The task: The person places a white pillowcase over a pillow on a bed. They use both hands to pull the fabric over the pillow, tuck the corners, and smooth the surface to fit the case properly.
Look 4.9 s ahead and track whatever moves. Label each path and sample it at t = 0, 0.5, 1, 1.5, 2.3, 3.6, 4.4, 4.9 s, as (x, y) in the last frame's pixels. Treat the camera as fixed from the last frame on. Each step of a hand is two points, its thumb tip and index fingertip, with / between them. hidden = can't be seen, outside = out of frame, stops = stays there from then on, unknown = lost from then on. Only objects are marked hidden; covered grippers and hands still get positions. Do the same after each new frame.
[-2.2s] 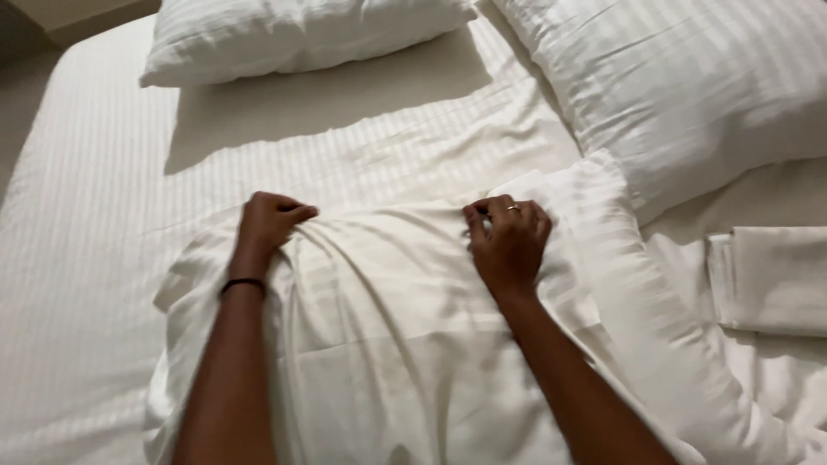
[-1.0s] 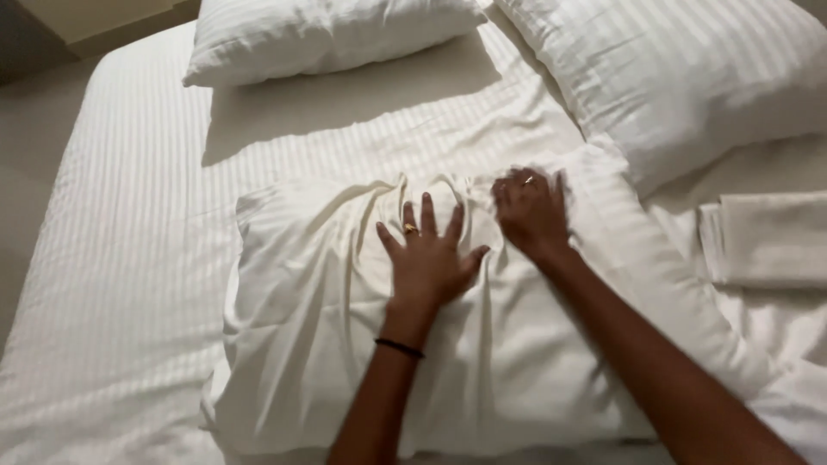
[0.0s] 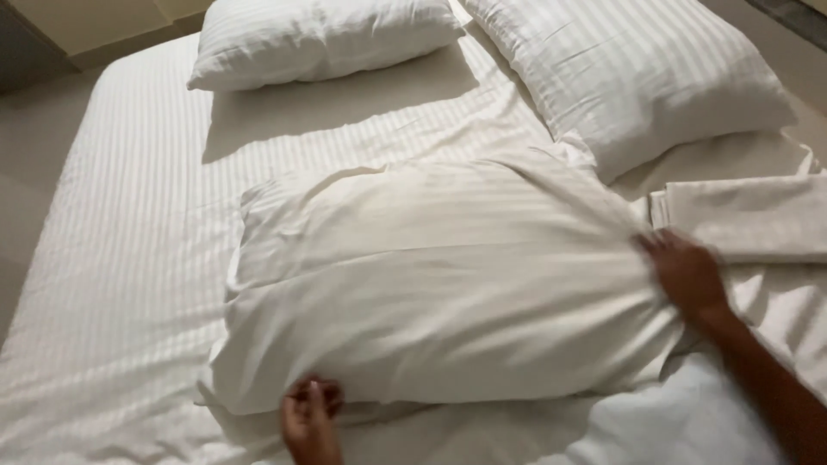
pillow in white pillowcase: (446, 278) (460, 283) (359, 305) (386, 313) (393, 304) (412, 290) (394, 302) (396, 300)
left hand: (316, 381)/(318, 377) (259, 329)/(250, 349) (148, 380)/(141, 394) (190, 386)/(169, 388) (325, 292)/(276, 266) (352, 230)/(324, 213) (470, 288)/(440, 257) (492, 362)/(481, 313)
right hand: (635, 231)/(652, 247) (661, 279)/(669, 300) (561, 263)/(569, 276) (591, 251)/(597, 273) (493, 176)/(531, 178) (559, 187)/(577, 202) (602, 265)/(611, 284) (608, 272)/(620, 280)

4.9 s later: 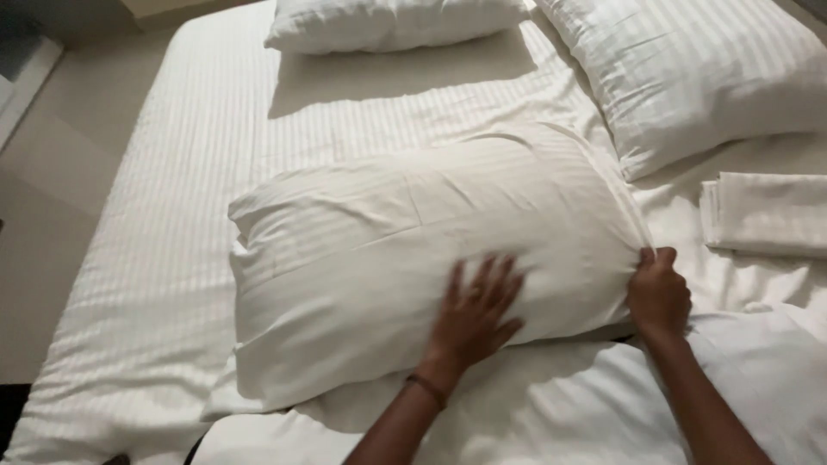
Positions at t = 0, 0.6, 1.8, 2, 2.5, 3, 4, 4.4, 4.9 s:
pillow in white pillowcase: (433, 256) (431, 259) (425, 203) (420, 211) (439, 223) (421, 218) (432, 222) stops
left hand: (522, 318)/(517, 268) (339, 357)/(332, 299) (418, 245)/(380, 219) (392, 255)/(365, 226) (259, 307)/(245, 315) (210, 310)/(222, 328) (292, 257)/(293, 268) (307, 272)/(297, 284) (226, 341)/(244, 343)
right hand: (644, 249)/(655, 260) (637, 252)/(655, 273) (555, 199)/(565, 201) (586, 204)/(591, 196) (616, 214)/(627, 223) (614, 237)/(609, 252) (604, 245)/(602, 253) (606, 251)/(606, 259) (627, 247)/(634, 250)

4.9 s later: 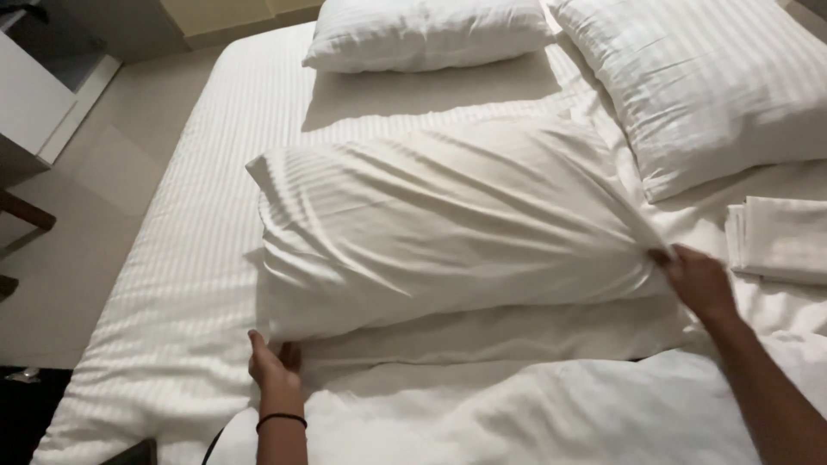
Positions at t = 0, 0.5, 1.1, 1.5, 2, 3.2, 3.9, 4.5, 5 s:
pillow in white pillowcase: (452, 222) (447, 230) (467, 290) (464, 283) (469, 281) (481, 266) (483, 254) (474, 251) (475, 249)
left hand: (251, 333)/(267, 336) (270, 315)/(257, 327) (289, 348)/(262, 342) (403, 247)/(367, 225) (403, 219)/(374, 199) (385, 204)/(362, 190) (314, 185)/(291, 190) (375, 192)/(358, 172) (485, 205)/(472, 185)
right hand: (648, 260)/(656, 264) (651, 252)/(666, 248) (686, 298)/(694, 296) (596, 211)/(628, 205) (604, 149)/(606, 146) (622, 135)/(637, 133) (657, 206)/(662, 213) (642, 190)/(658, 178) (490, 214)/(486, 189)

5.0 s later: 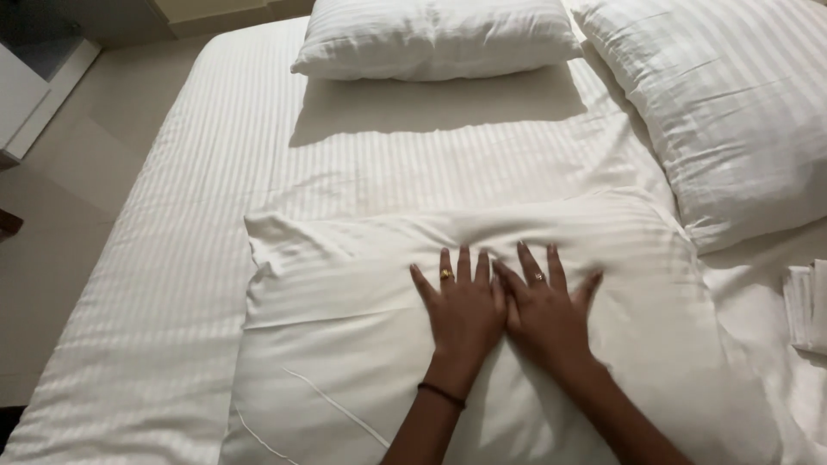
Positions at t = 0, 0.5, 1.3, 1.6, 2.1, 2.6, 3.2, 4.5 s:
pillow in white pillowcase: (485, 336) (484, 323) (483, 341) (478, 349) (477, 357) (466, 373) (470, 362) (469, 285)
left hand: (497, 282)/(482, 253) (478, 239)/(469, 220) (310, 272)/(280, 265) (413, 268)/(367, 252) (495, 307)/(478, 275) (518, 418)/(503, 370) (355, 348)/(323, 315) outside/(35, 305)
right hand: (503, 293)/(498, 259) (491, 243)/(483, 224) (619, 229)/(623, 211) (561, 250)/(564, 218) (499, 303)/(493, 270) (518, 411)/(515, 365) (671, 333)/(690, 303) outside

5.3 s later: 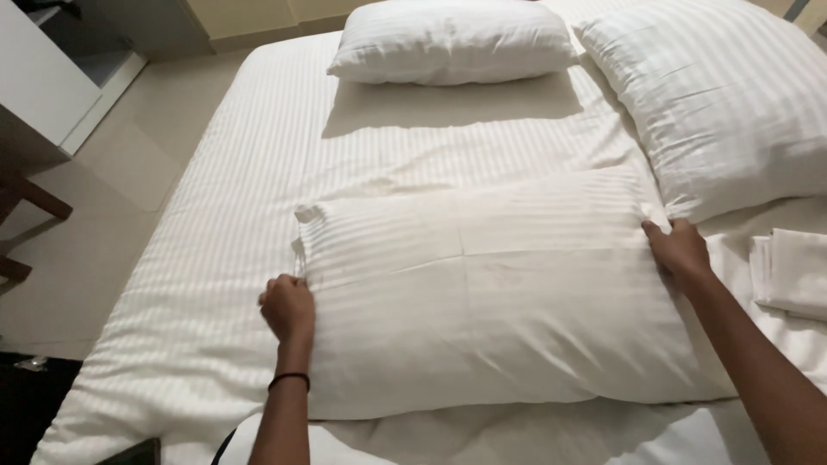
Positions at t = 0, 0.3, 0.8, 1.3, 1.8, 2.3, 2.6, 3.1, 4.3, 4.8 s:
pillow in white pillowcase: (498, 297) (508, 296) (494, 301) (496, 295) (499, 297) (499, 294) (501, 297) (518, 303) (514, 297) (509, 297)
left hand: (304, 277)/(296, 284) (294, 278)/(290, 287) (285, 319)/(291, 323) (288, 296)/(287, 304) (435, 260)/(404, 229) (479, 247)/(460, 216) (445, 224)/(428, 206) (296, 317)/(308, 332) (282, 316)/(286, 341) (333, 357)/(335, 374)
right hand: (642, 221)/(658, 231) (683, 201)/(696, 207) (673, 253)/(698, 266) (681, 258)/(695, 248) (518, 290)/(537, 247) (457, 350)/(466, 300) (493, 305)/(507, 258) (505, 282)/(527, 238) (365, 324)/(370, 305) (418, 269)/(426, 240)

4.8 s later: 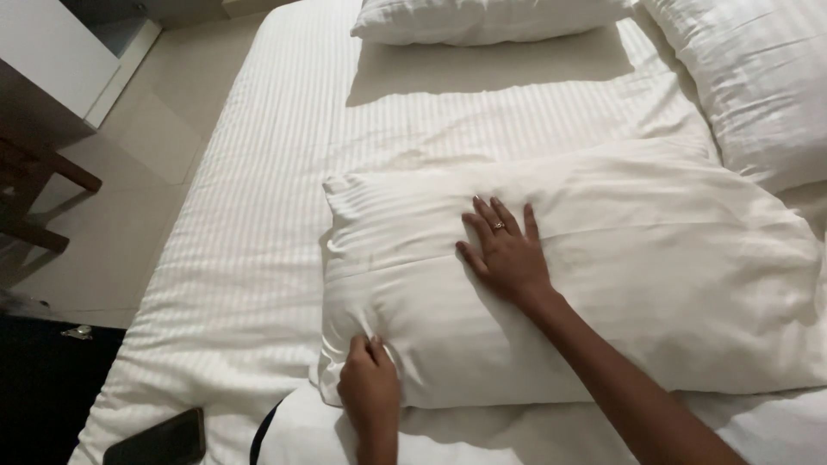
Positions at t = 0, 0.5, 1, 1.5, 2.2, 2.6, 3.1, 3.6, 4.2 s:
left hand: (375, 337)/(377, 354) (386, 322)/(396, 337) (385, 272)/(369, 288) (384, 248)/(367, 266) (387, 255)/(376, 266) (399, 262)/(387, 268) (414, 275)/(401, 277) (419, 284)/(411, 283) (408, 276)/(402, 282)

